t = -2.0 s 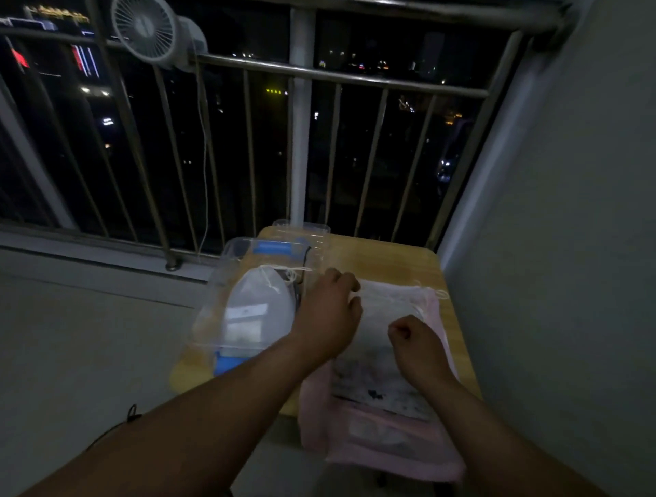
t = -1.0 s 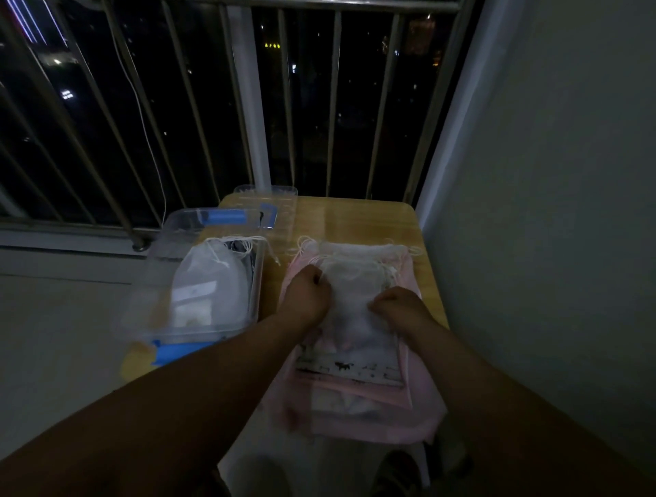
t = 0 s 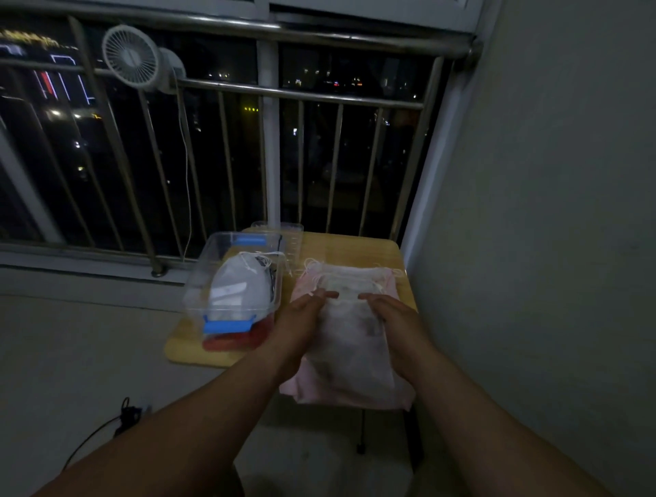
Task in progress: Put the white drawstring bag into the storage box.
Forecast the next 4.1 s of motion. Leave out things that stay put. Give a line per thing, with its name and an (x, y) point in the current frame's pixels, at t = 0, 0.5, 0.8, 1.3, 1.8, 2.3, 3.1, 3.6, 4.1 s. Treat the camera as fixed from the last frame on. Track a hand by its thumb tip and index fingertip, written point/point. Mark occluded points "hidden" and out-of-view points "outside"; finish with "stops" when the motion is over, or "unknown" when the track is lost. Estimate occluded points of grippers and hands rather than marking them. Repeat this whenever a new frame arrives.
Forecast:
white drawstring bag with pink contents: (348, 346) (351, 355) (355, 364) (353, 361) (344, 367) (337, 386) (338, 376) (346, 375) (345, 366)
left hand: (326, 290)/(339, 294) (300, 295)/(309, 307) (338, 281)/(346, 302) (350, 272)/(351, 296) (318, 280)/(325, 293) (325, 269)/(340, 287) (338, 316)/(343, 322) (334, 323)/(337, 329) (338, 318)/(338, 321)
right hand: (365, 296)/(358, 294) (392, 310)/(397, 315) (379, 295)/(376, 298) (345, 307)/(339, 313) (346, 315)/(339, 320) (328, 334)/(324, 339) (346, 317)/(340, 323) (342, 313)/(339, 317) (339, 307)/(333, 312)

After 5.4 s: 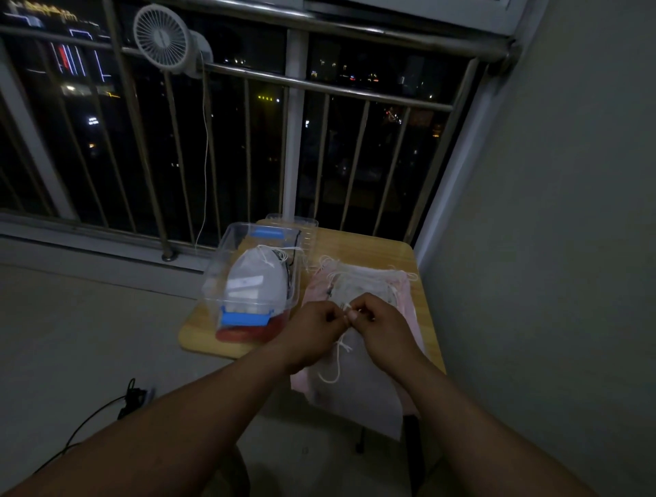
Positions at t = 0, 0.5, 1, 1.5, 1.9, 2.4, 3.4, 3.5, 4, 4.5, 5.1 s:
white drawstring bag with pink contents: (357, 381) (354, 383) (348, 393) (364, 375) (358, 365) (324, 316) (266, 296) (267, 295) (257, 272) stops
white drawstring bag with coiled cable: (359, 287) (359, 287) (359, 287) (359, 287) (359, 287) (359, 287) (359, 287) (359, 287) (359, 287) (365, 316) (366, 304)
left hand: (350, 313)/(347, 327) (350, 316)/(345, 335) (349, 327)/(350, 339) (345, 313)/(345, 330) (341, 304)/(345, 320) (302, 265)/(305, 281) (259, 287)/(256, 264) (262, 280)/(258, 259) (302, 261)/(304, 247) (344, 301)/(343, 288) (353, 283)/(341, 292)
right hand: (352, 311)/(347, 314) (351, 314)/(346, 317) (351, 319)/(347, 324) (365, 307)/(359, 313) (373, 300)/(367, 304) (335, 288)/(328, 298) (263, 270)/(264, 269) (261, 270)/(262, 269) (336, 259)/(332, 242) (397, 324)/(393, 321) (380, 287)/(374, 289)

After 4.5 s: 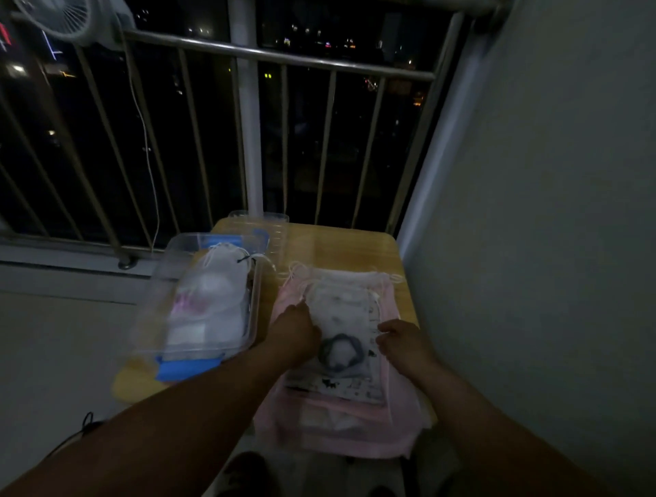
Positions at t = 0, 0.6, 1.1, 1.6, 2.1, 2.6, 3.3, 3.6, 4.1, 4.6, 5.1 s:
white drawstring bag with coiled cable: (343, 333) (343, 320) (354, 359) (340, 391) (344, 399) (345, 456) (336, 443) (326, 447) (331, 452) (333, 446) (340, 450)
left hand: (317, 322)/(315, 305) (326, 300)/(314, 309) (342, 341)/(348, 325) (306, 315)/(330, 320) (277, 310)/(309, 324) (378, 340)/(364, 354) (339, 311)/(353, 338) (319, 324)/(332, 341) (363, 344)/(360, 359) (342, 370)/(342, 382) (348, 388)/(344, 382)
right hand: (381, 341)/(376, 335) (358, 303)/(351, 304) (379, 308)/(369, 306) (373, 320)/(356, 322) (409, 335)/(411, 341) (381, 323)/(370, 336) (346, 363)/(333, 364) (340, 375)/(334, 379) (345, 381)/(334, 387) (347, 375)/(344, 380) (349, 379)/(344, 382)

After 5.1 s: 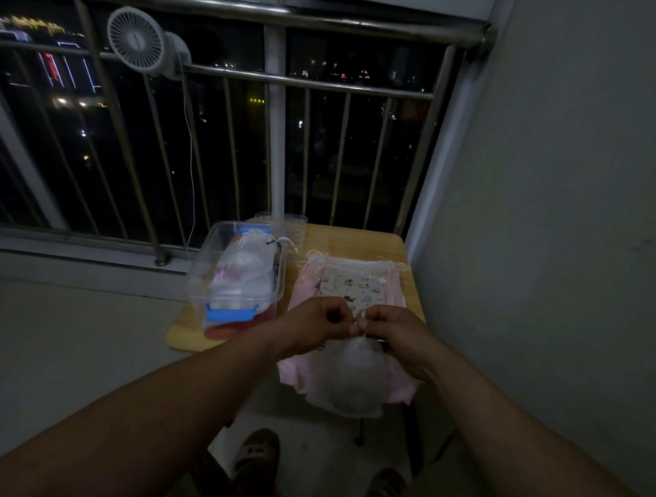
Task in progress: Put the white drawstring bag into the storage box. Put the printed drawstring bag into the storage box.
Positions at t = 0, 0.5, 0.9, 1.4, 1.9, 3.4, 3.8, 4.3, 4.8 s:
white drawstring bag with coiled cable: (348, 376) (351, 383) (341, 390) (344, 374) (346, 362) (245, 273) (251, 267) (244, 269) (244, 269)
left hand: (356, 326)/(353, 324) (354, 329)/(349, 336) (356, 322)/(351, 336) (338, 306)/(344, 312) (346, 308)/(347, 320) (236, 276)/(238, 258) (256, 254)/(260, 245) (335, 291)/(333, 282) (330, 291)/(330, 290)
right hand: (357, 321)/(352, 323) (354, 319)/(349, 324) (354, 321)/(349, 322) (363, 311)/(358, 320) (368, 300)/(360, 303) (253, 265)/(249, 263) (284, 252)/(276, 251) (384, 307)/(377, 306) (373, 297)/(373, 301)

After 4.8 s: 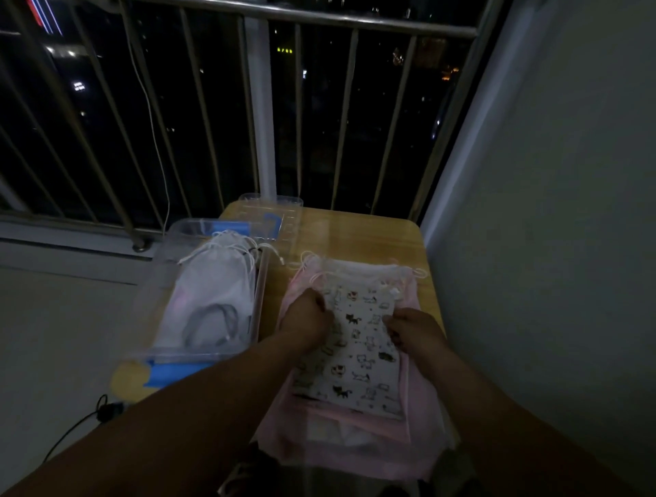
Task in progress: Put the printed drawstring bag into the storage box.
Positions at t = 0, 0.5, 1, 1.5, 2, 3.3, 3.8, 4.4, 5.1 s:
printed drawstring bag: (354, 348) (364, 374) (355, 430) outside outside outside outside outside outside
left hand: (328, 312)/(328, 310) (352, 299)/(360, 306) (314, 309)/(336, 306) (270, 308)/(308, 315) (311, 314)/(309, 360) (303, 302)/(299, 313) (354, 285)/(380, 305) (353, 312)/(371, 307) (342, 383)/(342, 396)
right hand: (384, 322)/(383, 329) (392, 299)/(382, 304) (398, 322)/(382, 314) (433, 338)/(418, 349) (445, 331)/(458, 357) (370, 371)/(352, 372) (349, 388)/(329, 374) (329, 391)/(315, 403) (353, 380)/(347, 395)

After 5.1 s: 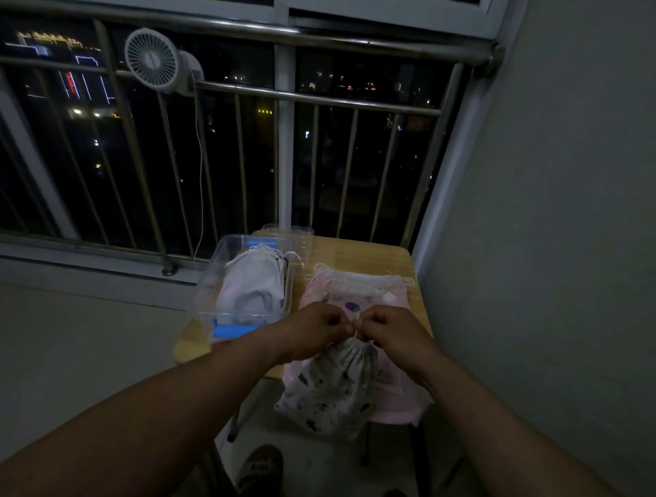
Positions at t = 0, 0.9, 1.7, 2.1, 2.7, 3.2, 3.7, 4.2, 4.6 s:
printed drawstring bag: (330, 387) (334, 395) (331, 404) (327, 396) (333, 394) (348, 403) (360, 406) (347, 389) (300, 326)
left hand: (352, 326)/(352, 336) (357, 336)/(357, 339) (355, 327)/(361, 337) (348, 343)/(352, 343) (349, 336)/(345, 336) (354, 334)/(349, 335) (347, 341)/(346, 345) (326, 318)/(343, 334) (279, 267)/(290, 276)
right hand: (359, 323)/(355, 333) (358, 326)/(353, 331) (353, 325)/(346, 326) (353, 328)/(347, 330) (351, 324)/(345, 325) (354, 324)/(344, 327) (356, 329)/(349, 334) (353, 314)/(347, 318) (324, 301)/(312, 309)

